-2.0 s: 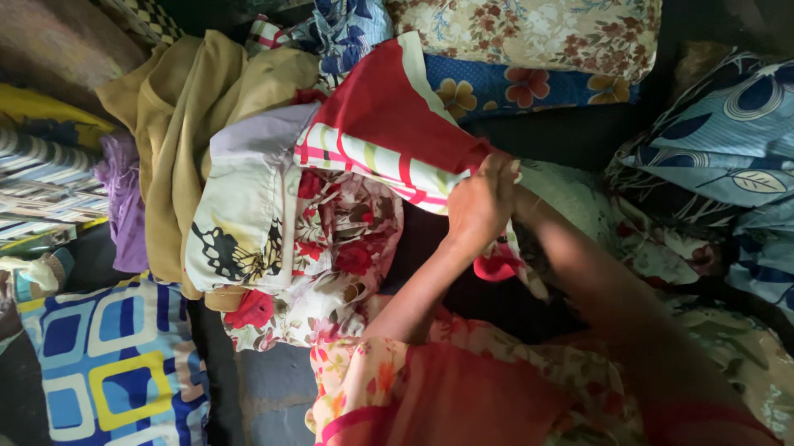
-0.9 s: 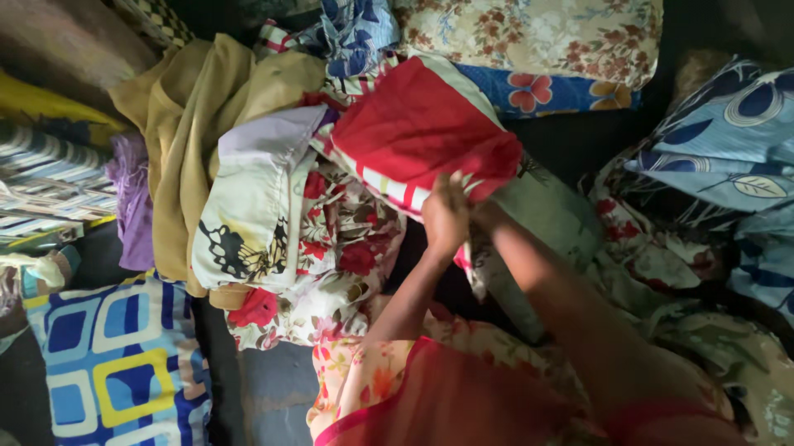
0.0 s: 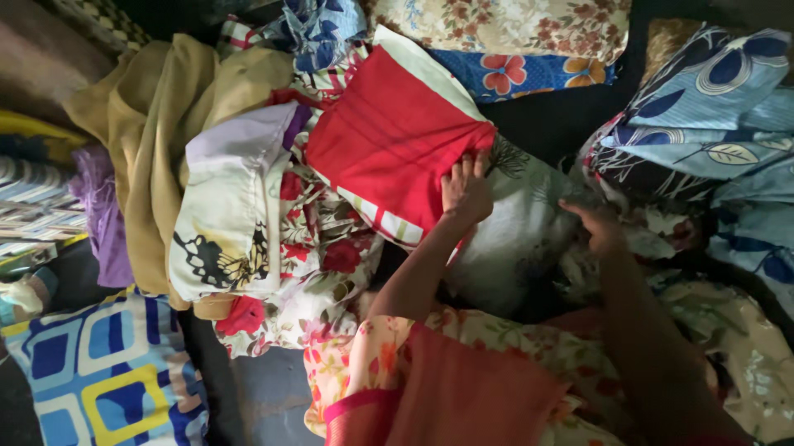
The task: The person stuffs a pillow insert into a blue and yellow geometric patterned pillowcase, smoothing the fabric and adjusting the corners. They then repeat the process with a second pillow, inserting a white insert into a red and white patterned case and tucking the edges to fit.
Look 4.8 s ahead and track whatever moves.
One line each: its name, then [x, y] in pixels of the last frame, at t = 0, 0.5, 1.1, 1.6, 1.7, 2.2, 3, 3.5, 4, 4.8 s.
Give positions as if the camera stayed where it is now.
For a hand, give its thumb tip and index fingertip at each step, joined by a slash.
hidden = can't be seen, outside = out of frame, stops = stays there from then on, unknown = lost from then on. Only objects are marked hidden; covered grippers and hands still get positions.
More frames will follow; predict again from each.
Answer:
red and white pillowcase: [399, 139] [394, 136] [386, 105] [417, 108] [422, 92] [451, 85] [434, 79] [416, 88] [419, 94] [409, 84]
pale grey flower-print pillow insert: [515, 223] [517, 211] [529, 169] [565, 198] [571, 198] [529, 192] [499, 185] [527, 166] [518, 146] [500, 101]
left hand: [487, 194]/[480, 149] [466, 165]/[464, 138] [438, 63]/[443, 26] [560, 134]/[580, 115] [574, 140]/[588, 130] [467, 184]/[440, 157] [394, 174]/[404, 178] [493, 198]/[487, 219] [516, 236]/[507, 195] [442, 144]/[438, 100]
right hand: [565, 198]/[584, 197] [551, 202]/[551, 190] [556, 204]/[564, 188] [573, 182]/[579, 170] [577, 179]/[588, 159] [561, 184]/[566, 183] [523, 199]/[506, 193] [534, 178]/[517, 169] [533, 165]/[504, 167] [452, 193]/[440, 165]

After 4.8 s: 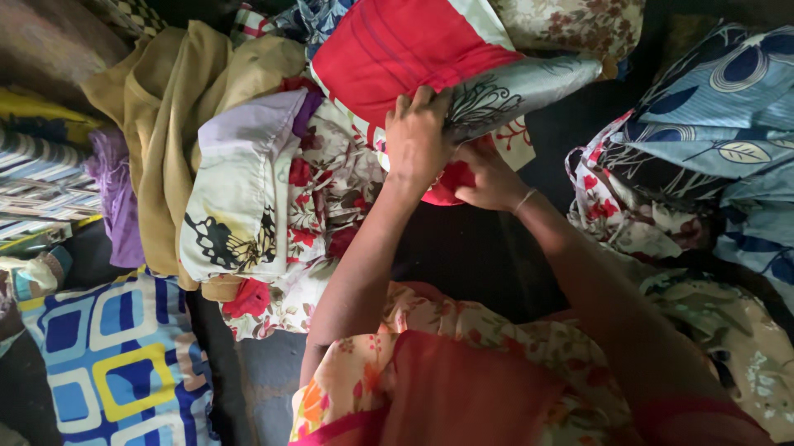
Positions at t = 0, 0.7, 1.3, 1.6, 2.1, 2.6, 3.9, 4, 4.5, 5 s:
red and white pillowcase: [419, 74] [427, 85] [427, 92] [438, 108] [445, 118] [445, 114] [449, 119] [448, 118] [449, 117] [442, 117]
pale grey flower-print pillow insert: [509, 93] [515, 111] [524, 145] [518, 157] [520, 172] [497, 186] [522, 169] [522, 167] [531, 159] [519, 174]
left hand: [450, 135]/[447, 90] [462, 157]/[465, 116] [480, 179]/[494, 153] [464, 209]/[494, 171] [541, 189]/[555, 164] [574, 186]/[573, 173] [492, 123]/[497, 107] [499, 129]/[505, 119] [570, 171]/[538, 111] [488, 153]/[490, 135]
right hand: [459, 186]/[447, 157] [486, 203]/[488, 181] [466, 217]/[455, 198] [544, 218]/[558, 206] [581, 217]/[579, 205] [592, 213]/[575, 203] [606, 152]/[606, 150] [607, 156]/[605, 152] [598, 149]/[591, 148] [559, 167]/[575, 145]

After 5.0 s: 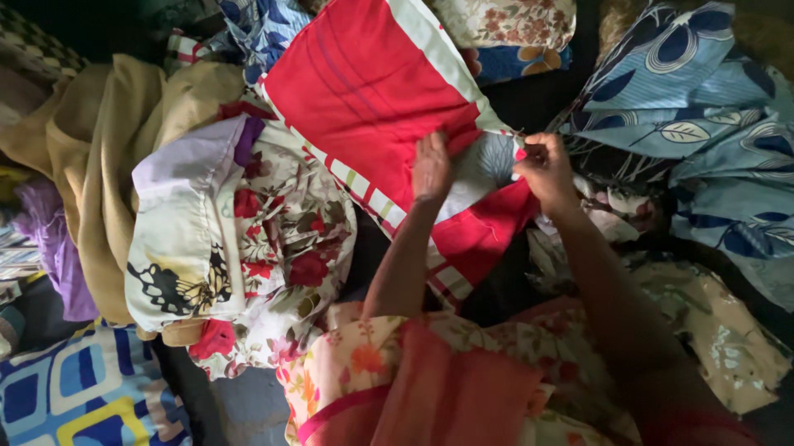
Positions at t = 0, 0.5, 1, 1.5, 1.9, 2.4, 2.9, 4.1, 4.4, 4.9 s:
pale grey flower-print pillow insert: [478, 171] [439, 191] [444, 187] hidden hidden hidden hidden hidden hidden hidden
left hand: [444, 154]/[443, 136] [406, 203]/[382, 178] [407, 230]/[404, 218] [384, 219]/[383, 212] [393, 207]/[379, 194] [386, 206]/[388, 199] [404, 222]/[405, 215] [416, 220]/[411, 214] [426, 233]/[417, 220] [419, 232]/[425, 227]
right hand: [514, 164]/[527, 139] [501, 183]/[487, 161] [464, 216]/[446, 213] [509, 133]/[508, 128] [455, 153]/[451, 150] [409, 189]/[412, 182] [425, 223]/[424, 212] [477, 160]/[471, 150] [480, 169]/[479, 167] [453, 196]/[468, 196]

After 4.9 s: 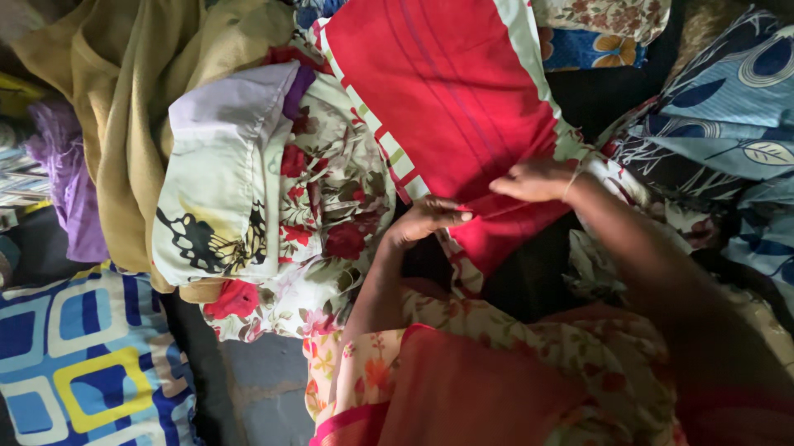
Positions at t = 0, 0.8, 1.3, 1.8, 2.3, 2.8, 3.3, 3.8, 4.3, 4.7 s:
left hand: [464, 220]/[468, 215] [426, 209]/[409, 209] [425, 214]/[418, 210] [378, 174]/[372, 163] [441, 192]/[412, 169] [410, 191]/[405, 188] [453, 193]/[443, 178] [452, 202]/[447, 193] [472, 203]/[467, 179] [476, 185]/[475, 175]
right hand: [500, 186]/[512, 189] [563, 120]/[569, 115] [539, 157]/[558, 137] [534, 162]/[563, 141] [536, 160]/[564, 139] [531, 161]/[561, 141] [532, 165]/[558, 142] [507, 191]/[514, 159] [496, 196]/[479, 167] [509, 218]/[507, 210]

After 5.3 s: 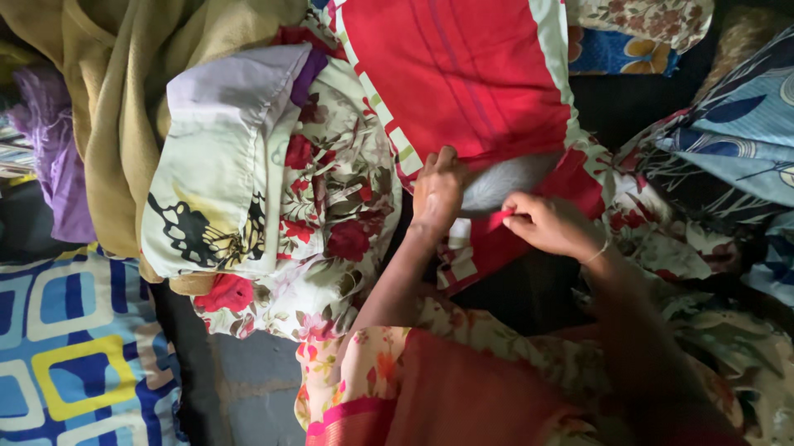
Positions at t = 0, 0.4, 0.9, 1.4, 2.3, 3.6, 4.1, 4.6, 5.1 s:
left hand: [460, 176]/[463, 173] [461, 172]/[448, 154] [460, 196]/[463, 189] [466, 207]/[467, 199] [593, 168]/[596, 159] [562, 199]/[560, 186] [451, 237]/[442, 212] [442, 208]/[439, 205] [441, 221]/[437, 211]
right hand: [507, 220]/[508, 208] [496, 204]/[496, 179] [477, 201]/[481, 177] [610, 128]/[605, 111] [621, 172]/[628, 165] [556, 189]/[567, 173] [555, 193]/[588, 173] [481, 214]/[480, 206] [449, 217]/[456, 215]

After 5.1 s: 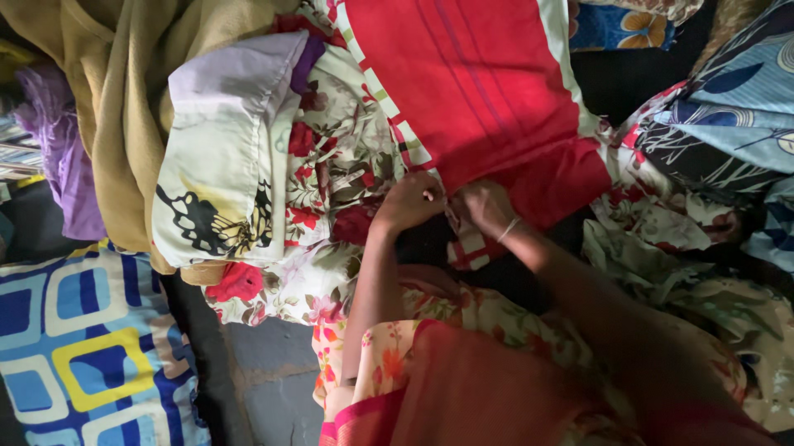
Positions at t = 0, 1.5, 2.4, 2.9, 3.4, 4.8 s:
red and white pillowcase: [471, 89] [468, 101] [458, 99] [468, 103] [484, 104] [488, 117]
left hand: [444, 205]/[440, 196] [443, 232]/[437, 225] [483, 153]/[443, 130] [478, 160]/[440, 135] [472, 159]/[437, 134] [400, 125]/[362, 92]
right hand: [451, 201]/[458, 198] [604, 140]/[598, 138] [557, 137]/[574, 112] [553, 103]/[550, 105] [553, 128]/[563, 119] [540, 132]/[569, 100]

